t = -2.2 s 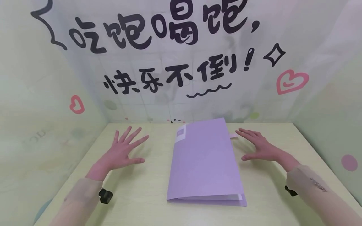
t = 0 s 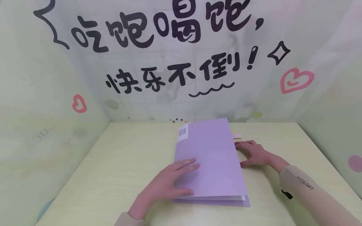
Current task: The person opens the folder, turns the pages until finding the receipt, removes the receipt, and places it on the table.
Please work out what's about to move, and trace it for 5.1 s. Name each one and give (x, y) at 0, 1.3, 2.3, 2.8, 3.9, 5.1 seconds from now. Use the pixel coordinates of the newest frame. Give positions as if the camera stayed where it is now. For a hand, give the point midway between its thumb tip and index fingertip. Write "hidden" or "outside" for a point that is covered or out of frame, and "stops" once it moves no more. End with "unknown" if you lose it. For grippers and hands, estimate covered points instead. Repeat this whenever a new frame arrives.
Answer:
purple folder: (207, 161) (207, 160) (186, 154) (175, 161) (175, 162) (176, 164)
left hand: (191, 179) (199, 189) (169, 176) (155, 163) (115, 161) (97, 171)

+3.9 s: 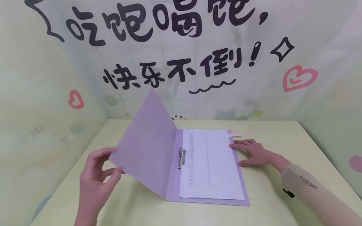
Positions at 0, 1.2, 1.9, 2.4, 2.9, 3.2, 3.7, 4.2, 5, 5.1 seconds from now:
left hand: (112, 160) (93, 170) (95, 182) (100, 189) (105, 189) (108, 187) stops

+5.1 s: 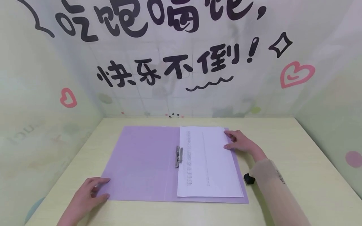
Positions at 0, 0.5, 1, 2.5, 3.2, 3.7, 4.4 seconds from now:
white printed sheet: (206, 161) (206, 160) (206, 160) (207, 158) (209, 154) (200, 154) (176, 152)
right hand: (219, 139) (219, 139) (218, 138) (220, 134) (210, 119) (193, 110) (159, 111)

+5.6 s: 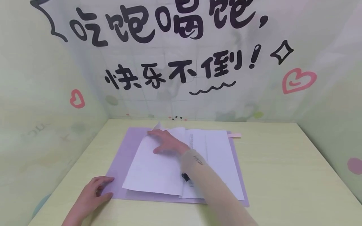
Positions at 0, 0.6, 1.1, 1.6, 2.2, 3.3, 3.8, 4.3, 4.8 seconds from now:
left hand: (109, 187) (109, 187) (111, 188) (109, 181) (131, 182) (136, 191) stops
right hand: (146, 141) (145, 148) (146, 151) unknown

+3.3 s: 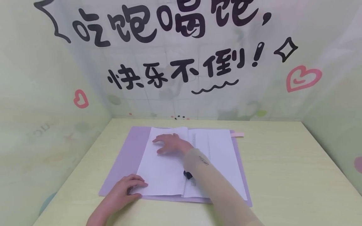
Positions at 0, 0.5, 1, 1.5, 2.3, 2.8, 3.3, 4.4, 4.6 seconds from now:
right hand: (151, 146) (172, 130) (199, 124) (216, 130) (223, 137) (223, 137) (223, 137) (223, 132) (223, 130)

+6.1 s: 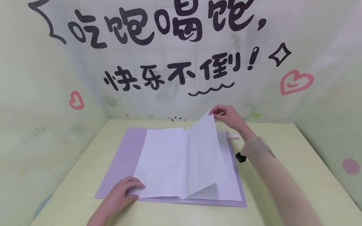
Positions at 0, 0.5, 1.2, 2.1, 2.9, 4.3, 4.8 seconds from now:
white printed sheet: (205, 157) (198, 156) (175, 156) (157, 161) (159, 163) stops
left hand: (137, 192) (137, 193) (135, 193) (133, 187) (132, 183) (134, 184) (134, 185)
right hand: (206, 115) (193, 110) (166, 110) (148, 131) (147, 142) (149, 145) (152, 135)

